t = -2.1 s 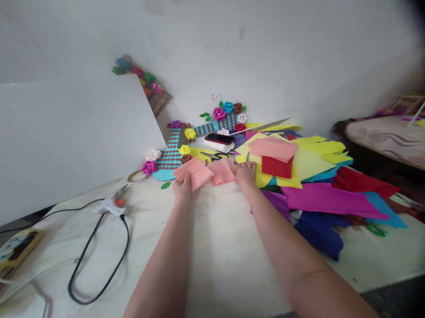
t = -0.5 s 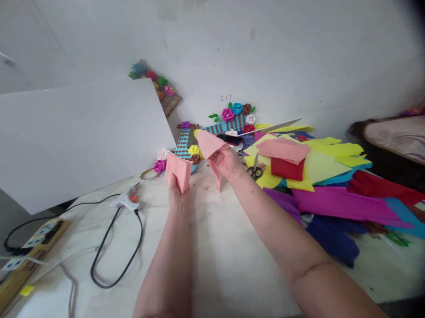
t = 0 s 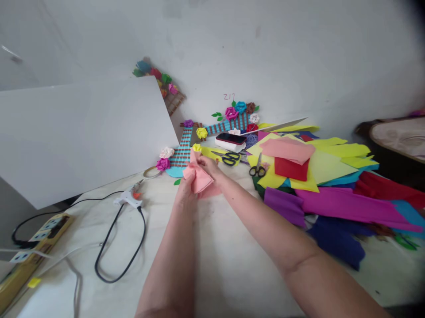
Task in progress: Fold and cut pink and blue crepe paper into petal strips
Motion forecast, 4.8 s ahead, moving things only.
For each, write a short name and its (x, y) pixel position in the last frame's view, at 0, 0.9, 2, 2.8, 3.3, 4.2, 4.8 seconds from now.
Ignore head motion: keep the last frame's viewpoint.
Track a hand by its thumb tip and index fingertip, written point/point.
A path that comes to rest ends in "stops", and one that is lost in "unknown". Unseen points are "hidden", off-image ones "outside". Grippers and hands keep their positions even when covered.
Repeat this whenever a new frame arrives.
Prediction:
folded pink crepe paper stack: (199, 179) (183, 170) stops
long pink crepe paper strip: (209, 186) (204, 178) (206, 179) (209, 179) (206, 176) (213, 175) (214, 175)
left hand: (195, 170)/(195, 166) (177, 170)/(181, 165) (181, 172)/(185, 164) stops
right hand: (193, 164)/(193, 165) (193, 206)/(189, 203) (210, 185)/(210, 183) (225, 175)/(233, 170) (206, 188)/(207, 184) (226, 178)/(227, 174) (230, 177)/(229, 175)

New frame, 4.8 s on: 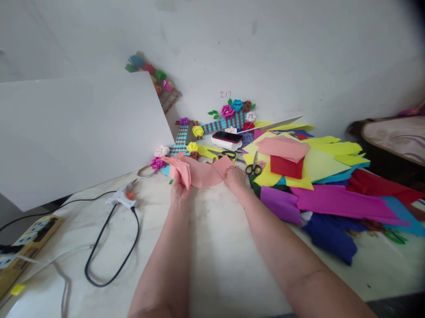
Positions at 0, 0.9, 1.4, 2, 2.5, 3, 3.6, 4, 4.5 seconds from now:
folded pink crepe paper stack: (181, 170) (180, 171) (180, 170) (183, 170) (181, 170) (169, 168) (176, 168) (178, 168) (180, 168)
long pink crepe paper strip: (210, 174) (209, 172) (210, 169) (218, 166) (222, 171) (227, 169) stops
left hand: (176, 171)/(179, 163) (174, 170)/(176, 162) (174, 170)/(175, 161) (179, 171)/(180, 163) (177, 171)/(180, 164) (164, 171)/(165, 165) (170, 171)/(172, 167) (171, 170)/(173, 164) (173, 171)/(175, 166)
right hand: (226, 175)/(225, 173) (225, 175)/(225, 174) (230, 171)/(230, 170) (252, 160)/(250, 159) (250, 158)/(251, 150) (202, 186)/(204, 175) (220, 177)/(223, 174) (231, 175)/(234, 169) (208, 183)/(208, 174)

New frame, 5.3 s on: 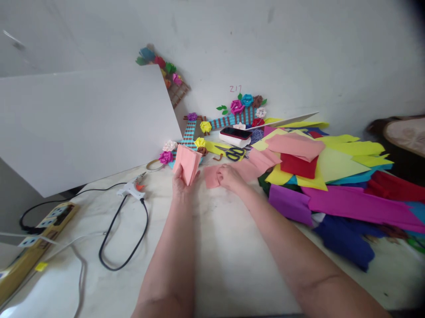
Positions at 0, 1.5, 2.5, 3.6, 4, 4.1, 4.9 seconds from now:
folded pink crepe paper stack: (188, 163) (189, 161) (203, 161) (210, 169) (207, 167) (207, 169) (206, 175)
left hand: (182, 165)/(183, 163) (182, 162)/(185, 158) (198, 160)/(197, 160) (202, 166)/(200, 172) (200, 170)/(196, 175) (199, 171)/(195, 177) (197, 178)/(194, 182)
right hand: (221, 177)/(218, 177) (205, 187)/(199, 183) (213, 169)/(212, 172) (216, 171)/(218, 173) (218, 170)/(221, 172) (218, 170)/(220, 173) (216, 177)/(218, 180)

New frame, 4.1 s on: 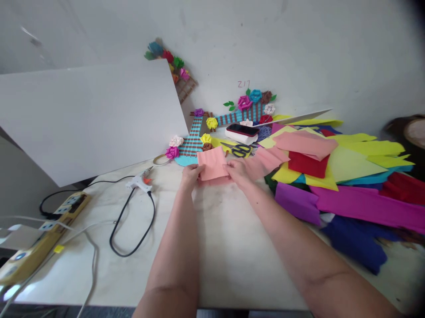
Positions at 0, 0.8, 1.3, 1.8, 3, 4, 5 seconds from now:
folded pink crepe paper stack: (212, 164) (212, 171) (211, 172) stops
left hand: (205, 166)/(201, 172) (203, 173)/(200, 178) (202, 174)/(198, 178) stops
right hand: (224, 166)/(226, 169) (222, 173)/(223, 176) (221, 174)/(221, 177) stops

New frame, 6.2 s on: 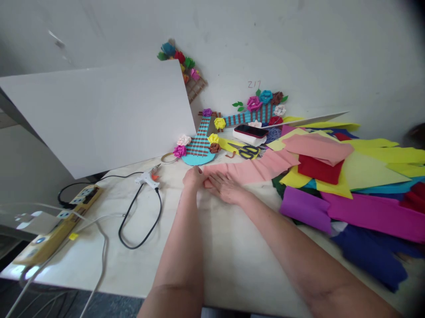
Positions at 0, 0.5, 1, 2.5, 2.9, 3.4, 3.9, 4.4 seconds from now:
right hand: (208, 189)/(209, 176) (207, 191)/(211, 175) (207, 191)/(211, 175) (207, 190)/(214, 173) (215, 180)/(214, 173) (211, 185)/(215, 172) stops

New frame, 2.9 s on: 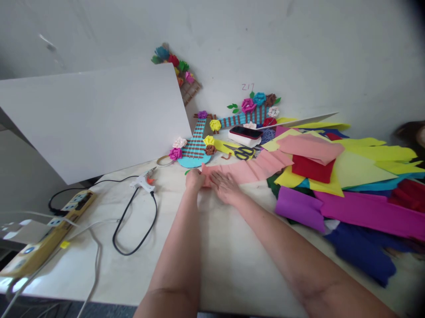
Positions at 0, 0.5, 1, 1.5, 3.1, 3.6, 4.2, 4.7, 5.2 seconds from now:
folded pink crepe paper stack: (207, 176) (205, 175) (204, 176) (203, 177) (206, 175) (208, 172) stops
left hand: (202, 178)/(202, 178) (201, 175)/(201, 174) (201, 177)/(202, 177) (198, 178)/(199, 176) (201, 173)/(198, 169) (211, 169)/(200, 171) (205, 173)/(204, 175) (208, 172)/(206, 173) (211, 171)/(205, 175)
right hand: (211, 182)/(210, 175) (206, 187)/(211, 174) (206, 187)/(211, 174) (204, 188)/(209, 175) (208, 185)/(207, 174) (206, 186)/(207, 175) (206, 188)/(208, 174) (211, 188)/(210, 174) (207, 192)/(211, 173)

